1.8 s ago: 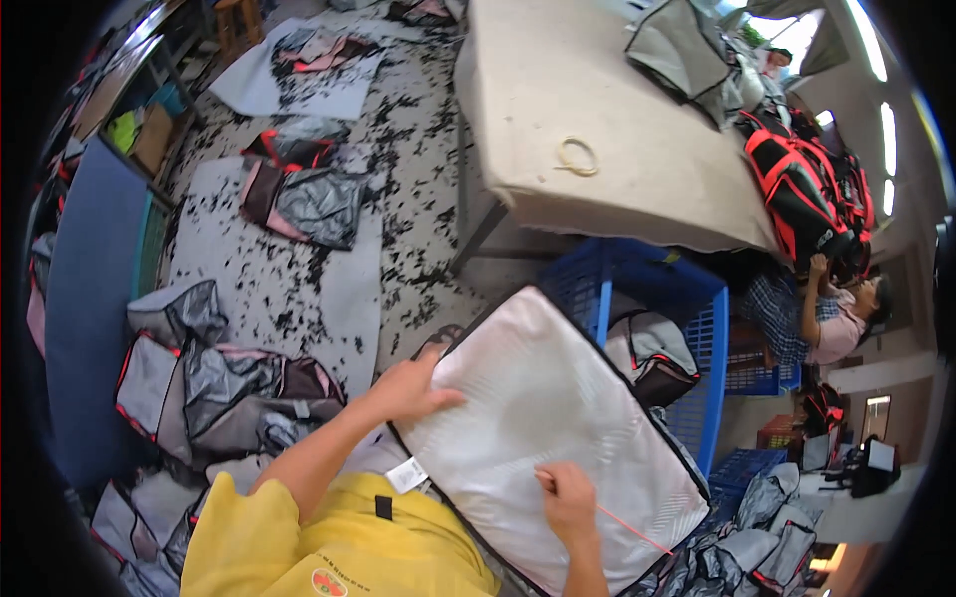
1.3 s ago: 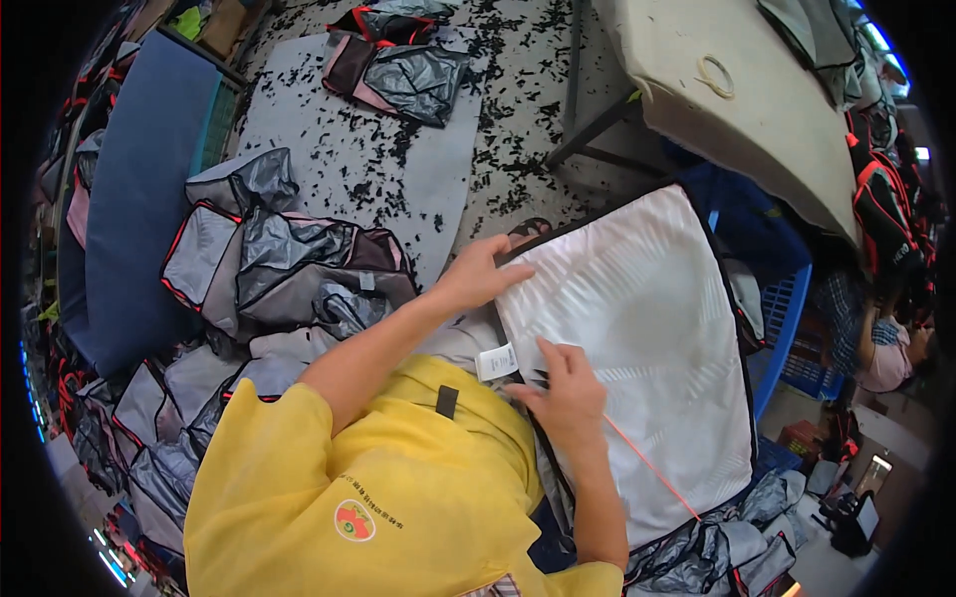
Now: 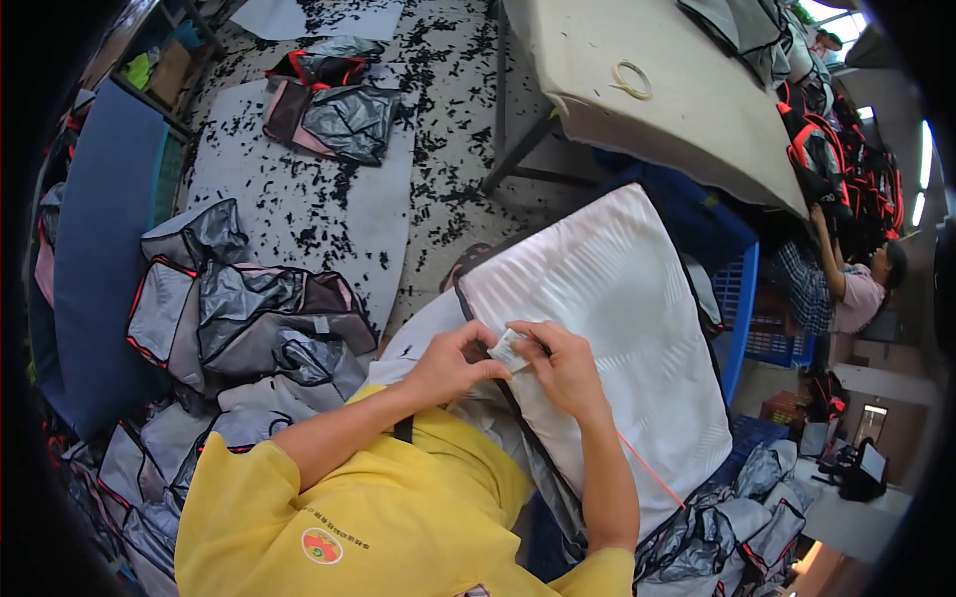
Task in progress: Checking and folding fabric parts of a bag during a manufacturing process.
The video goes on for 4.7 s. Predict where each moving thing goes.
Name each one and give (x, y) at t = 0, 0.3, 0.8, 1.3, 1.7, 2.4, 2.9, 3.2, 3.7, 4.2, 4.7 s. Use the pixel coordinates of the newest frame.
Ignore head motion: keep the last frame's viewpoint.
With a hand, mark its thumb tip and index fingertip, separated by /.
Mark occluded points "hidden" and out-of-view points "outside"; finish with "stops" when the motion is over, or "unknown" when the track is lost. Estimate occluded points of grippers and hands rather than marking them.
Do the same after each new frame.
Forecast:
pink and silver fabric bag with black trim: (597, 358) (601, 361) (602, 363) (601, 364) (603, 363) (604, 362) (600, 362) (597, 359) (589, 356) (564, 363) (624, 403)
small black thread snips on an orange cord: hidden hidden (542, 337) (543, 339) (561, 356) (559, 352) (556, 353) (553, 353) (669, 433) (728, 473) (696, 505)
left hand: (506, 371)/(492, 352) (515, 362)/(498, 358) (512, 353)/(505, 348) (509, 353)/(504, 351) (503, 350)/(493, 356) (495, 349)/(489, 352) (491, 351)/(484, 356) (490, 351)/(483, 355) (479, 351)/(471, 356) (435, 254)/(422, 237) (612, 201)/(601, 201)
right hand: (522, 345)/(517, 326) (529, 344)/(532, 338) (517, 340)/(515, 319) (516, 339)/(513, 322) (529, 364)/(540, 329) (529, 355)/(536, 326) (528, 357)/(534, 336) (525, 357)/(531, 342) (711, 345)/(712, 343) (728, 469)/(719, 479) (699, 489)/(694, 489)

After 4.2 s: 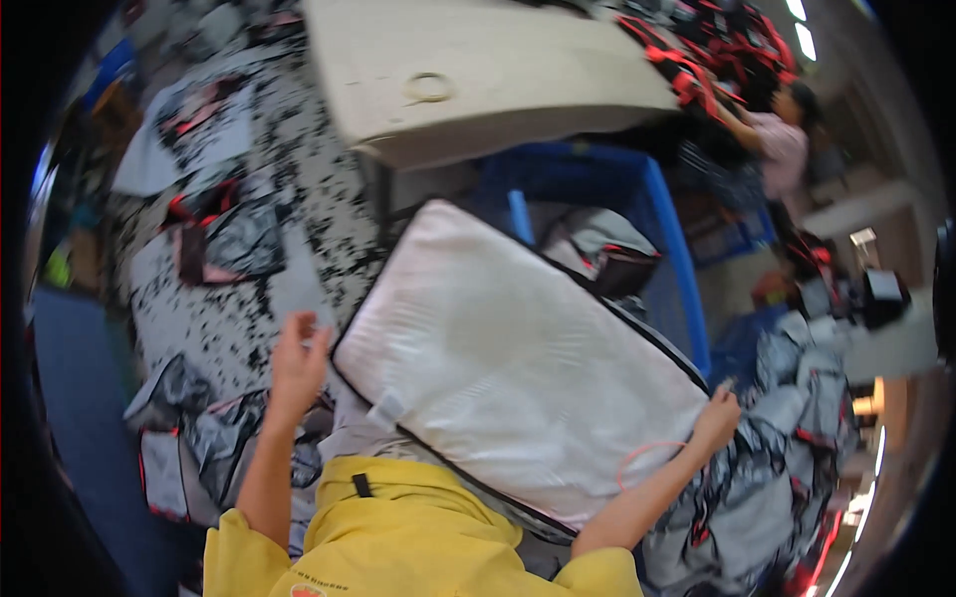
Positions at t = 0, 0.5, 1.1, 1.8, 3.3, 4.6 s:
pink and silver fabric bag with black trim: (511, 366) (556, 382) (566, 311) (586, 332) (545, 353) (529, 366)
small black thread snips on an orange cord: (727, 390) (705, 438) (646, 492) (621, 491) (627, 427) (574, 509)
left hand: (326, 329)/(313, 319) (444, 208)/(440, 213) (366, 285)/(372, 285) (471, 364)/(497, 351) (473, 446)/(501, 433) (505, 461)/(507, 440)
right hand: (724, 387)/(722, 400) (698, 423)/(696, 423) (635, 474)/(635, 476) (614, 475)/(619, 471) (611, 428)/(636, 399) (571, 513)/(574, 503)

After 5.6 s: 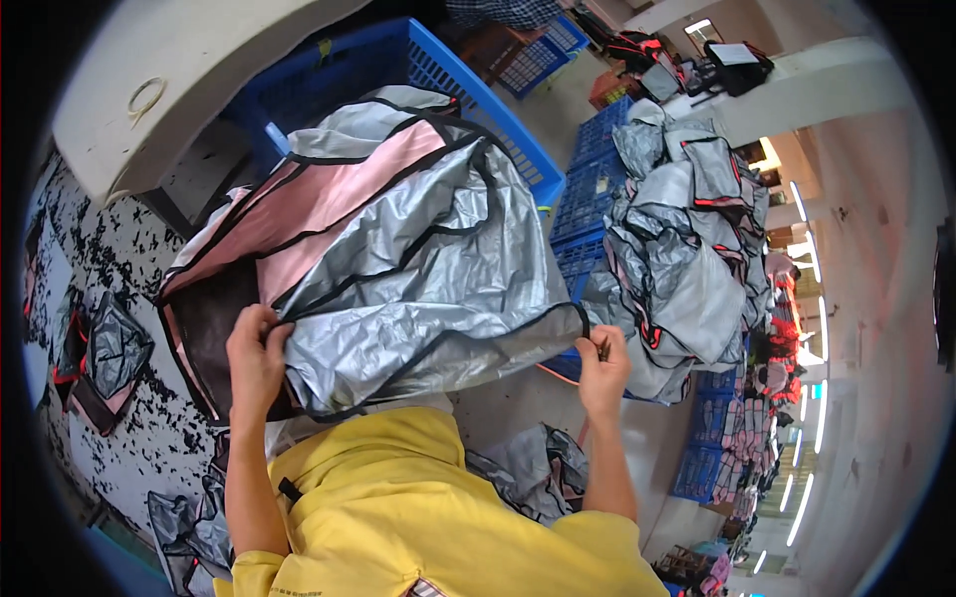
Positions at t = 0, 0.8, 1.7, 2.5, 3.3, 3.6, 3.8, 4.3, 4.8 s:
pink and silver fabric bag with black trim: (385, 261) (360, 252) (324, 274) (337, 280) (308, 292) (290, 286) (307, 284) (314, 282) (348, 292)
small black thread snips on an orange cord: (603, 352) (582, 351) (522, 250) (586, 274) hidden hidden hidden hidden hidden
left hand: (285, 329)/(272, 326) (379, 351)/(373, 340) (352, 362)/(347, 337) (378, 386)/(374, 379) (397, 384)/(388, 378) (177, 258)/(156, 253) (195, 258)/(203, 264) (197, 272)/(214, 287) (222, 296)/(227, 303)
right hand: (569, 342)/(580, 339) (557, 343)/(566, 356) (528, 244)/(516, 237) (574, 272)/(573, 255) (350, 240)/(345, 233) (359, 249)/(357, 240) (363, 252)/(362, 243) (430, 145)/(434, 128) (410, 252)/(406, 245)

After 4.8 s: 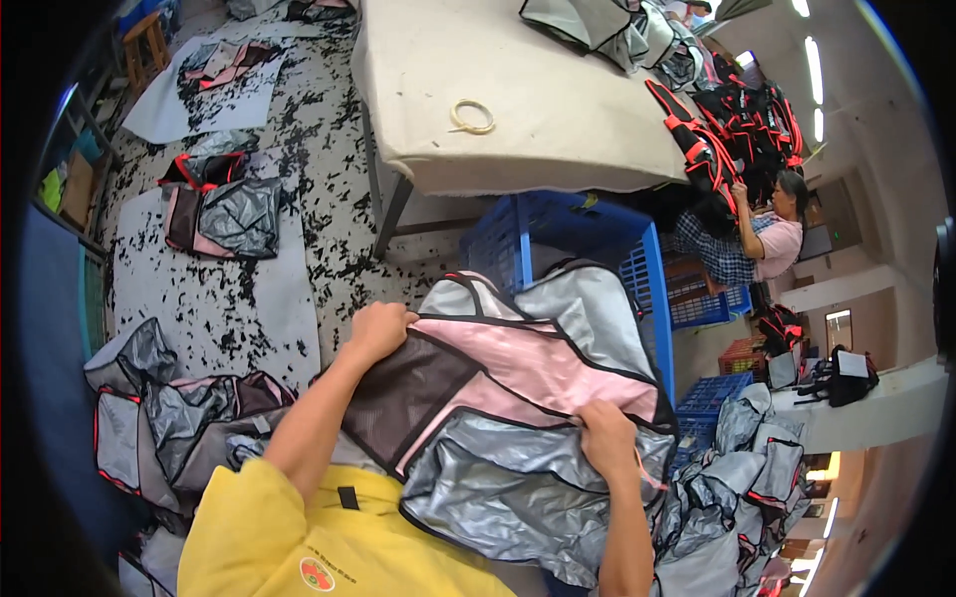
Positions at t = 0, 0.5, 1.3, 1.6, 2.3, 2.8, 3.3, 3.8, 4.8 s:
pink and silver fabric bag with black trim: (515, 410) (533, 409) (674, 382) (551, 361) (545, 360) (555, 366) (540, 402) (536, 404) (569, 416)
small black thread snips on an orange cord: hidden hidden hidden hidden (661, 449) (714, 483) hidden hidden (566, 559)
left hand: (408, 315)/(403, 321) (500, 320)/(493, 306) (582, 323)/(600, 305) (429, 391)/(435, 381) (497, 446)/(498, 438) (495, 432)/(522, 416) (477, 438)/(491, 422) (508, 397)/(499, 395) (594, 487)/(601, 476)
right hand: (581, 422)/(582, 416) (578, 440)/(575, 433) (754, 478)/(749, 496) (590, 484)/(596, 490) (638, 433)/(666, 422) (708, 465)/(704, 468) (593, 557)/(595, 539) (571, 554)/(581, 543) (555, 545)/(571, 539)

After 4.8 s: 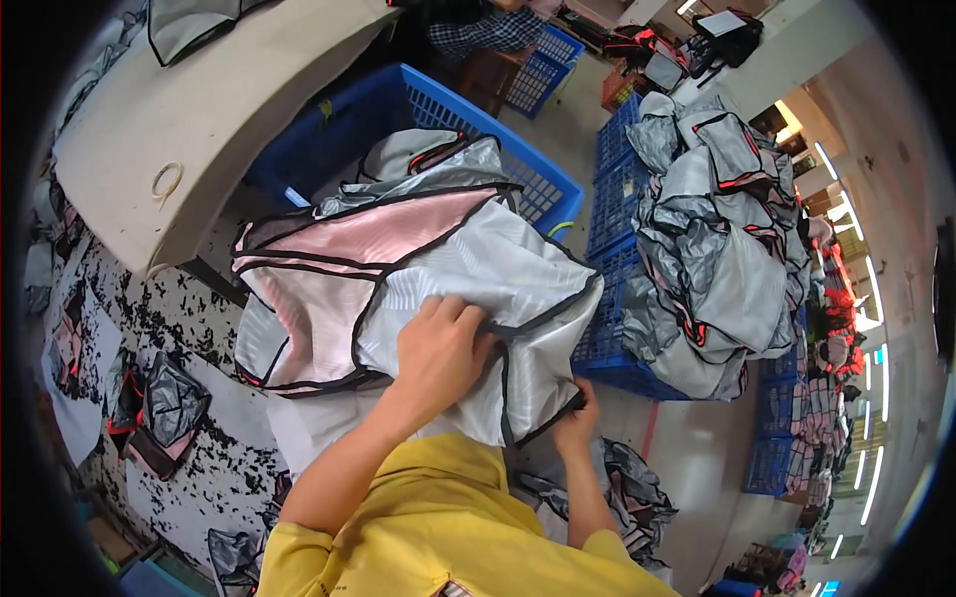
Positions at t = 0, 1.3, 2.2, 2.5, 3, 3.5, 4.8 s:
pink and silver fabric bag with black trim: (421, 291) (389, 288) (364, 280) (359, 292) (336, 286) (361, 292) (406, 307)
small black thread snips on an orange cord: (578, 400) hidden hidden hidden hidden hidden (588, 277)
left hand: (486, 335)/(480, 320) (408, 307)/(392, 271) (481, 396)/(506, 360) (500, 393)/(519, 361) (408, 320)/(403, 304) (362, 318)/(339, 330) (367, 371)/(352, 375)
right hand: (555, 396)/(563, 379) (500, 412)/(498, 408) (472, 270)/(463, 258) (424, 288)/(409, 272) (444, 290)/(423, 280) (465, 363)/(435, 350) (566, 273)/(572, 281)

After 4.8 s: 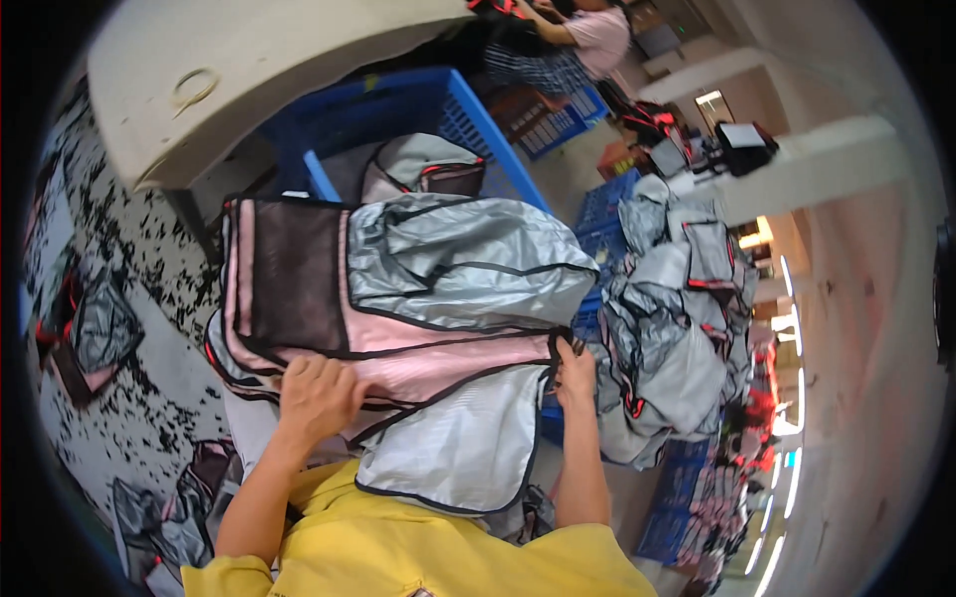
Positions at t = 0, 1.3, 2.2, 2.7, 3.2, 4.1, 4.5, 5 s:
pink and silver fabric bag with black trim: (411, 328) (405, 284) (408, 324) (403, 315) (420, 313) (403, 325) (413, 325) (417, 325)
small black thread snips on an orange cord: (577, 346) hidden hidden hidden (544, 415) hidden hidden hidden
left hand: (361, 384)/(344, 384) (315, 358)/(300, 385) (312, 341)/(299, 367) (288, 349)/(285, 370) (302, 347)/(300, 374) (329, 299)/(330, 277) (306, 284)/(317, 290) (330, 375)/(326, 375)
right hand: (558, 337)/(561, 346) (599, 345)/(594, 333) (538, 394)/(539, 387) (585, 388)/(583, 380) (561, 383)/(542, 396) (578, 407)/(573, 420) (575, 412)/(574, 419) (556, 421)/(554, 430)

